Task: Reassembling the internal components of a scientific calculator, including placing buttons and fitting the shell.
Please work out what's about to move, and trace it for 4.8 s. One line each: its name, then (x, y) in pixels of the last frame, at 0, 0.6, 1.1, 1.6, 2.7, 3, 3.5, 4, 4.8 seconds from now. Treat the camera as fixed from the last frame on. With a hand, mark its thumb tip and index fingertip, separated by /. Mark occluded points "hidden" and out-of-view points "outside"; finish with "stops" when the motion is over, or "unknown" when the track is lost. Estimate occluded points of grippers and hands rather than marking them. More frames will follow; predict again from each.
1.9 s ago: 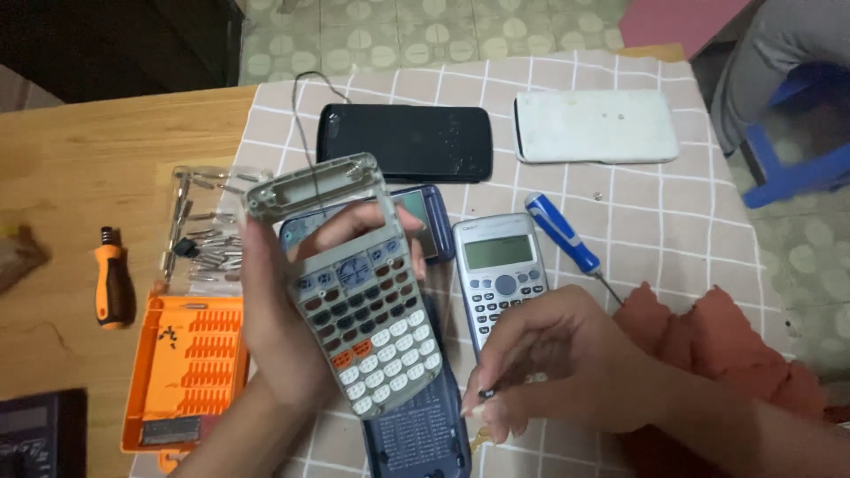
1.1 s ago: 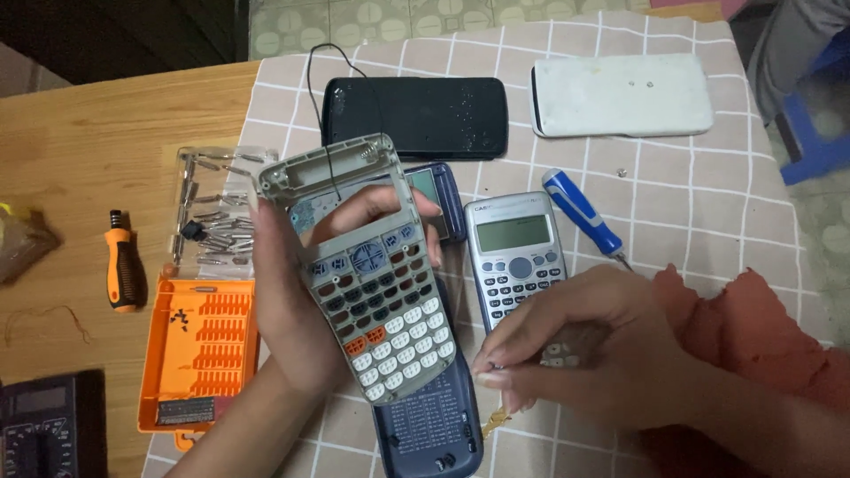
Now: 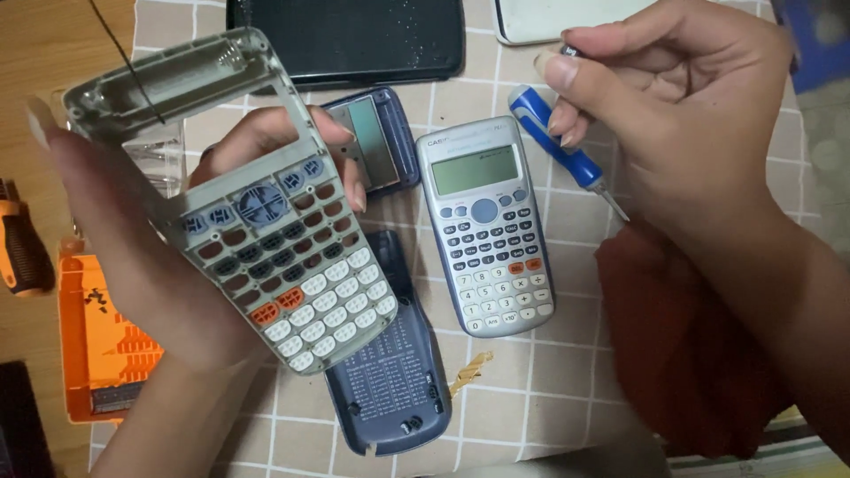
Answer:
grey calculator front shell with keys: (252, 212) (255, 213) (263, 226) (268, 239) (277, 235) (269, 227) (267, 227) (255, 225) (262, 228)
small black calculator button: (570, 50) (564, 57) (555, 67) (547, 54) (517, 172) (508, 206) (517, 200) (518, 171) (527, 137)
left hand: (68, 157)/(312, 127) (68, 146)/(261, 71) (92, 144)/(341, 142) (125, 157)/(307, 141) (139, 157)/(329, 147) (124, 149)/(343, 146) (110, 153)/(331, 140) (87, 142)/(327, 142) (83, 145)/(348, 150)
right hand: (544, 59)/(570, 49) (538, 70)/(562, 61) (531, 91)/(551, 70) (545, 73)/(539, 48) (537, 181)/(525, 171) (519, 210)/(517, 205) (531, 213)/(506, 190) (529, 180)/(518, 186) (544, 148)/(537, 147)

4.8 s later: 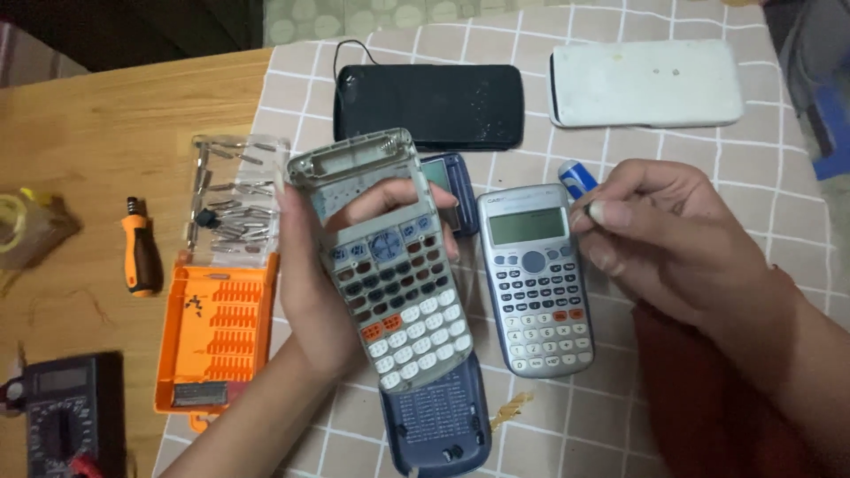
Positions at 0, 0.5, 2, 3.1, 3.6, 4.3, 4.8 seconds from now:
grey calculator front shell with keys: (382, 262) (379, 264) (422, 294) (356, 243) (354, 263) (377, 268) (384, 270)
small black calculator button: (588, 206) (565, 214) hidden hidden hidden hidden hidden
small black calculator button: hidden hidden hidden hidden hidden (525, 275) (496, 319)
left hand: (282, 194)/(449, 207) (254, 195)/(446, 207) (324, 201)/(467, 239) (234, 161)/(388, 184) (227, 176)/(408, 186) (263, 183)/(418, 200) (283, 185)/(440, 209)
right hand: (602, 216)/(597, 214) (579, 227)/(576, 211) (509, 379)/(491, 329) outside/(412, 385) (432, 396)/(438, 381) (536, 305)/(530, 271) (491, 340)/(495, 315)

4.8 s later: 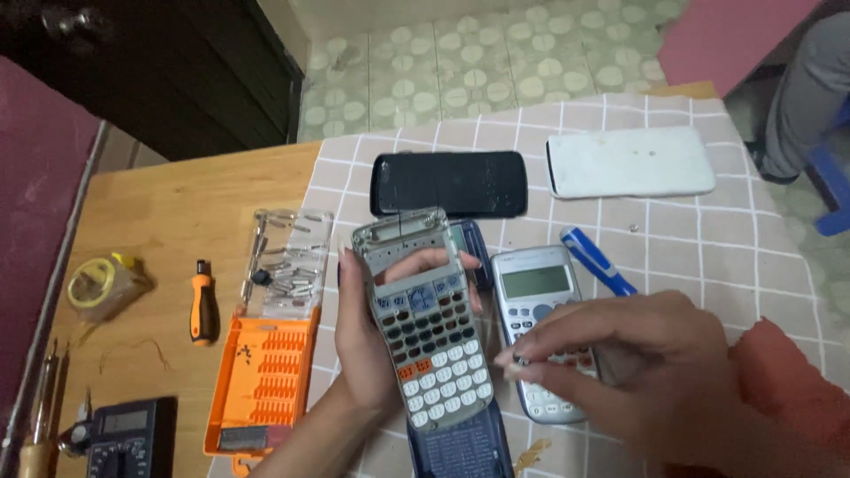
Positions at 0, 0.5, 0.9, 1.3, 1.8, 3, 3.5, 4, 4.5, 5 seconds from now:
grey calculator front shell with keys: (424, 319) (432, 316) (431, 313) (438, 317) (445, 320) (443, 323) (449, 329) (448, 333) (471, 357) (462, 356)
small black calculator button: (519, 360) (544, 303) (566, 239) (568, 232) (567, 238) (559, 255) (554, 268) (550, 276) (492, 347) hidden
left hand: (346, 251)/(469, 268) (355, 252)/(483, 270) (357, 248)/(483, 267) (365, 251)/(491, 276) (378, 255)/(497, 282) (379, 264)/(485, 279) (380, 266)/(497, 285) (376, 263)/(491, 291) (407, 272)/(511, 315) (394, 267)/(499, 300)
right hand: (516, 380)/(518, 356) (544, 323)/(548, 295) (577, 251)/(568, 232) (571, 244)/(571, 236) (569, 246)/(573, 243) (563, 259)/(566, 267) (554, 273)/(558, 270) (555, 285)/(552, 282) (512, 355)/(509, 355) (507, 377)/(497, 346)

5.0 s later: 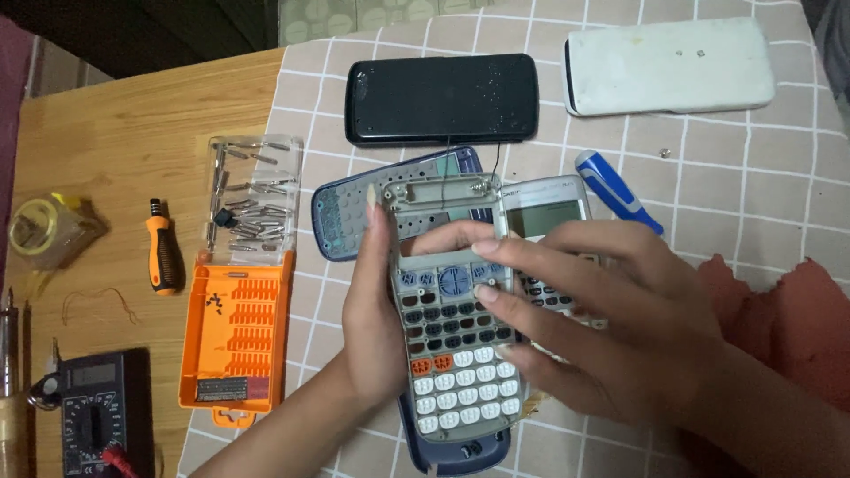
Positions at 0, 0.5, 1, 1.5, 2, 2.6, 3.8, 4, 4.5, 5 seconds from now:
grey calculator front shell with keys: (454, 308) (413, 279) (321, 219) (345, 224) (350, 214) (361, 221) (394, 232) (395, 236) (401, 243) (418, 261)
small black calculator button: hidden hidden hidden hidden (452, 374) (464, 380) (588, 147) (578, 163) (522, 203) (480, 269)
left hand: (371, 202)/(501, 242) (313, 192)/(480, 220) (192, 163)/(370, 142) (223, 165)/(400, 157) (240, 157)/(406, 154) (256, 164)/(418, 157) (310, 173)/(431, 176) (312, 179)/(410, 134) (302, 177)/(461, 193) (326, 187)/(482, 214)
right hand: (507, 332)/(496, 296) (514, 350)/(518, 305) (431, 418)/(399, 354) (431, 375)/(417, 353) (449, 392)/(450, 364) (463, 392)/(464, 369) (561, 164)/(596, 152) (551, 178)/(587, 164) (526, 226)/(526, 206) (483, 280)/(484, 266)

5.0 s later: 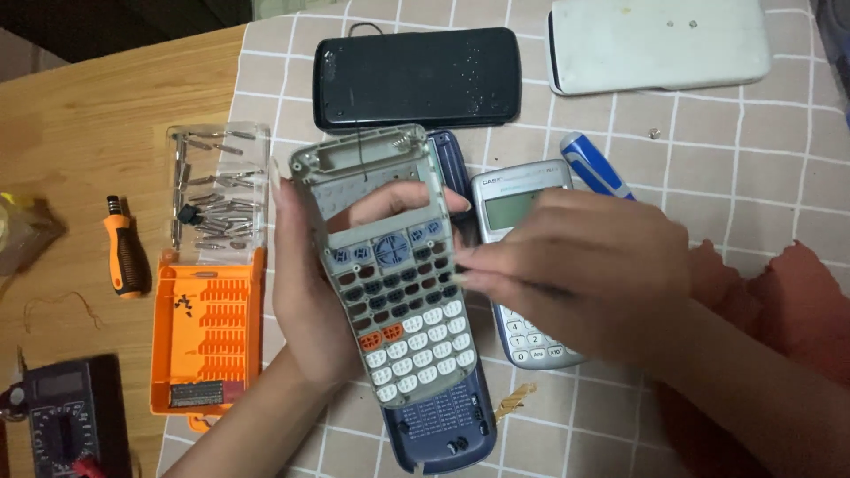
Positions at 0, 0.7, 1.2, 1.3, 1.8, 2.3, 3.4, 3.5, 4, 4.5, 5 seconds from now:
grey calculator front shell with keys: (388, 266) (386, 271) (350, 243) (345, 239) (333, 233) (333, 241) (370, 250) (372, 249) (369, 247) (375, 246) (380, 256)
small black calculator button: hidden hidden hidden hidden hidden hidden (524, 316) (525, 314) (562, 228) (593, 184) (585, 193)
left hand: (281, 188)/(457, 211) (270, 181)/(457, 208) (231, 180)/(410, 182) (226, 176)/(397, 176) (211, 175)/(368, 171) (206, 172)/(374, 171) (260, 177)/(441, 192) (263, 175)/(438, 193) (261, 182)/(427, 185) (265, 179)/(426, 184) (277, 173)/(458, 202)
right hand: (461, 279)/(462, 266) (486, 308)/(456, 282) (630, 187)/(570, 199) (651, 173)/(587, 194) (456, 459)/(449, 421) (395, 446)/(402, 438) (524, 339)/(535, 305) (525, 336)/(536, 302) (572, 246)/(581, 233) (595, 196)/(596, 196) (585, 204)/(591, 205)

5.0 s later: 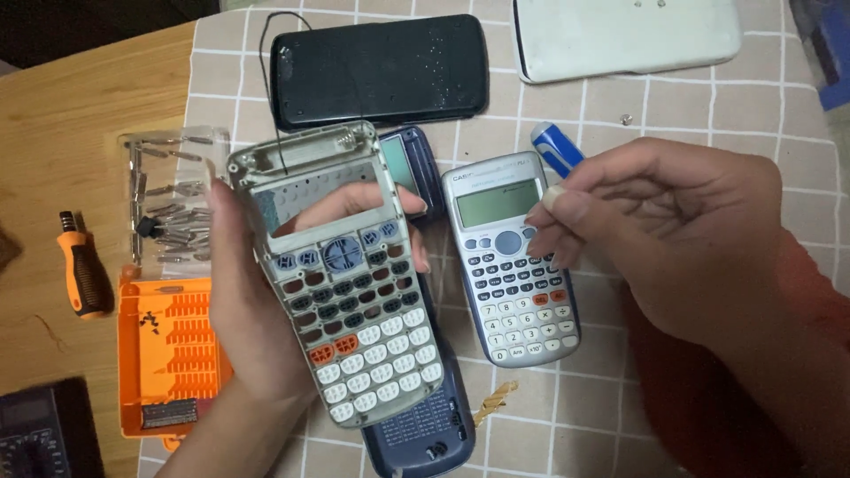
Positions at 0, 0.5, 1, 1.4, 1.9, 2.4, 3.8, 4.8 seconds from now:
grey calculator front shell with keys: (337, 272) (348, 272) (372, 270) (375, 286) (373, 322) (384, 301) (207, 238) (258, 266)
small black calculator button: (555, 190) (587, 142) (598, 131) (530, 212) hidden hidden hidden hidden
left hand: (214, 191)/(420, 209) (234, 216)/(398, 204) (252, 225)/(406, 205) (263, 218)/(444, 229) (249, 214)/(455, 234) (275, 201)/(430, 232) (5, 209)/(264, 146) (95, 226)/(283, 172)
right hand: (555, 202)/(562, 202) (591, 151)/(590, 170) (603, 141)/(602, 156) (525, 214)/(541, 227) (297, 387)/(309, 392) outside/(336, 387) outside/(453, 437) (421, 433)/(408, 400)

